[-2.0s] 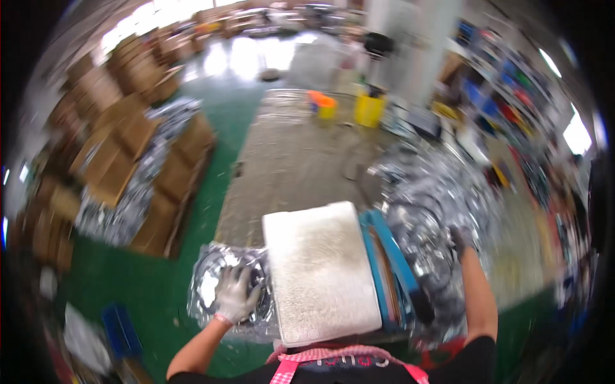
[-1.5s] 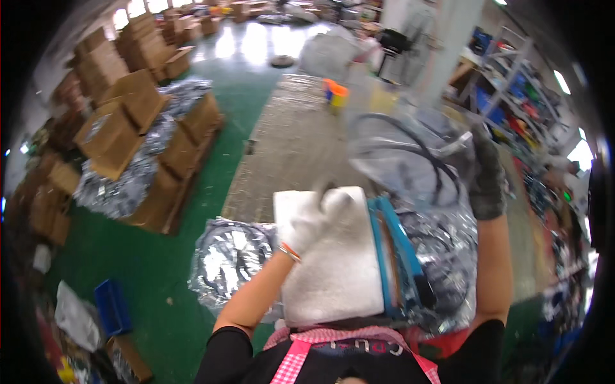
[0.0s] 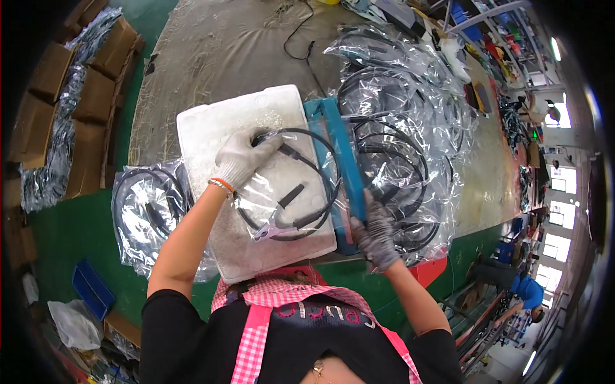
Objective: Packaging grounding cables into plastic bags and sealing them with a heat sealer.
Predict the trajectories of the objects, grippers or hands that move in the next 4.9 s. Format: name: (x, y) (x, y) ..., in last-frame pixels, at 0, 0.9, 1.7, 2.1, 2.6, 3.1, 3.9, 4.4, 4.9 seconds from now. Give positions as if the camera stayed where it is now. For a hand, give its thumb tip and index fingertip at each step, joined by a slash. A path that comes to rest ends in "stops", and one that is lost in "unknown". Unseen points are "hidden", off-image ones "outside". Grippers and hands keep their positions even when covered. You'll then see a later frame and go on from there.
blue heat sealer: (341, 173) (339, 170) (348, 180) (356, 187) stops
black cable in clear bag: (286, 184) (292, 185) (283, 181) (285, 182) (186, 227) (154, 219) stops
black cable in clear bag: (389, 175) (389, 175) (389, 175) (389, 175) (389, 175) (389, 175) (390, 168) hidden (258, 208)
left hand: (280, 138)/(268, 133) (278, 136)/(269, 131) (220, 145)/(245, 146) (262, 213)/(271, 213) (138, 234)/(145, 222) (172, 209)/(160, 184) (192, 185)/(179, 162) (426, 116)/(398, 61) (289, 126)/(287, 128)
right hand: (355, 220)/(369, 189) (353, 211)/(366, 192) (344, 206)/(354, 192) (385, 221)/(378, 215) (255, 223)/(253, 218) (231, 258)/(234, 255) (428, 182)/(432, 182) unknown

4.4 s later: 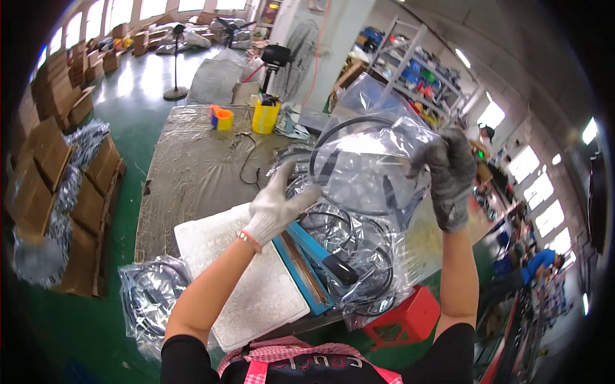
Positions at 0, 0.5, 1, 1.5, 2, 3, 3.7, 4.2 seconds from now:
blue heat sealer: (312, 261) (312, 261) (312, 261) (312, 261) (293, 254) (293, 256) stops
black cable in clear bag: (367, 163) (237, 277) (259, 297) (259, 286) (260, 286) (258, 280) (264, 281) (257, 274)
left hand: (310, 187)/(292, 166) (245, 220)/(246, 224) (268, 249)/(264, 253) (275, 234)/(261, 244) (274, 232)/(260, 244) (246, 245)/(237, 250) (289, 334)/(265, 309) (252, 293)/(254, 290)
right hand: (430, 143)/(431, 139) (283, 302)/(285, 295) (307, 271)/(309, 261) (320, 270)/(318, 268) (308, 289)/(303, 276) (310, 287)/(306, 276) (301, 288)/(297, 278) (300, 281)/(299, 269)

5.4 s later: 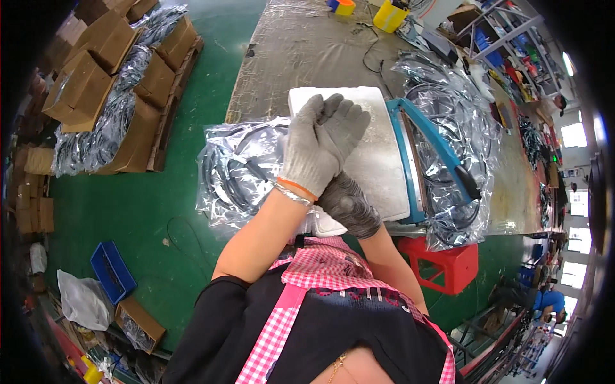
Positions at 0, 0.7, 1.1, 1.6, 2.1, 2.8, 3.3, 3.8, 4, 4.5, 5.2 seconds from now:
blue heat sealer: (432, 156) (432, 156) (432, 156) (432, 156) (432, 156) (432, 156) (432, 156) (432, 156) (432, 156) (412, 150) (413, 145)
black cable in clear bag: (447, 144) (447, 144) (447, 144) (447, 144) (447, 144) (495, 123) (360, 177) (355, 184) (355, 174) (366, 172) (366, 171)
left hand: (316, 98)/(335, 101) (428, 163)/(436, 172) (452, 188)/(444, 190) (419, 191)/(415, 186) (366, 158)/(367, 141) (451, 112)/(427, 78) (403, 125)/(400, 127) (404, 147)/(394, 145) (394, 127)/(382, 128) (399, 124)/(388, 126) (379, 127)/(366, 122)
right hand: (335, 193)/(309, 161) (407, 244)/(372, 219) (399, 233)/(372, 210) (351, 227)/(347, 212) (490, 172)/(485, 170) (530, 122)/(533, 117) (418, 189)/(427, 184) (407, 151)/(411, 143) (412, 119)/(407, 120) (418, 196)/(424, 173) (413, 189)/(421, 171)

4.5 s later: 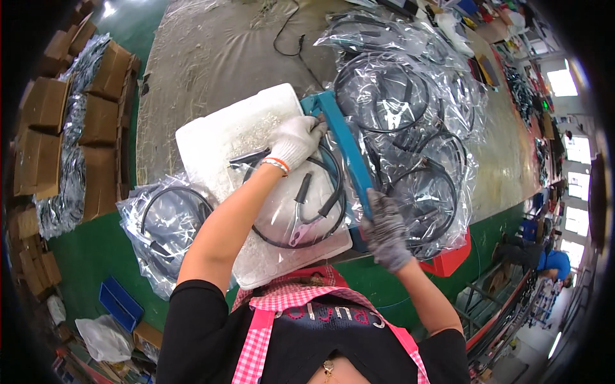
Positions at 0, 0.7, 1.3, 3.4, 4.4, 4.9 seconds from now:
blue heat sealer: (346, 165) (346, 156) (344, 160) (362, 177) stops
black cable in clear bag: (296, 195) (297, 192) (296, 190) (176, 232) (166, 227) (166, 227)
black cable in clear bag: (381, 93) (381, 93) (381, 93) (381, 93) (383, 91) outside
left hand: (327, 126)/(316, 128) (297, 139)/(284, 132) (280, 135)/(274, 136) (145, 214)/(132, 208) (183, 223)/(166, 191) (247, 165)/(222, 124)
right hand: (364, 219)/(369, 190) (358, 209)/(367, 184) (359, 207)/(366, 183) (194, 230)/(220, 198) (415, 86)/(428, 86) (516, 45)/(508, 17)

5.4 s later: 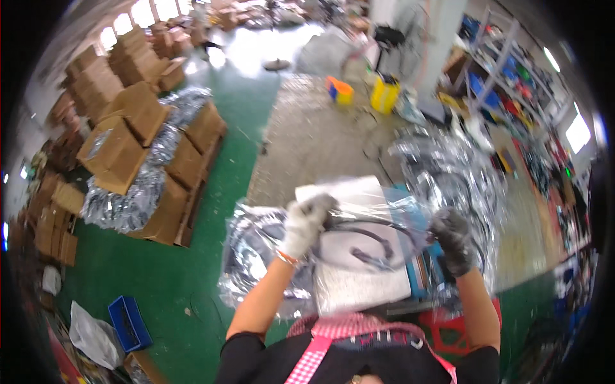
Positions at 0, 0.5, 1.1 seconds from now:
black cable in clear bag: (365, 242) (348, 270) (355, 264)
left hand: (326, 200)/(333, 200) (394, 225)/(384, 228) (372, 211)/(359, 216)
right hand: (431, 226)/(433, 222) (425, 286)/(426, 279) (410, 209)/(404, 214)

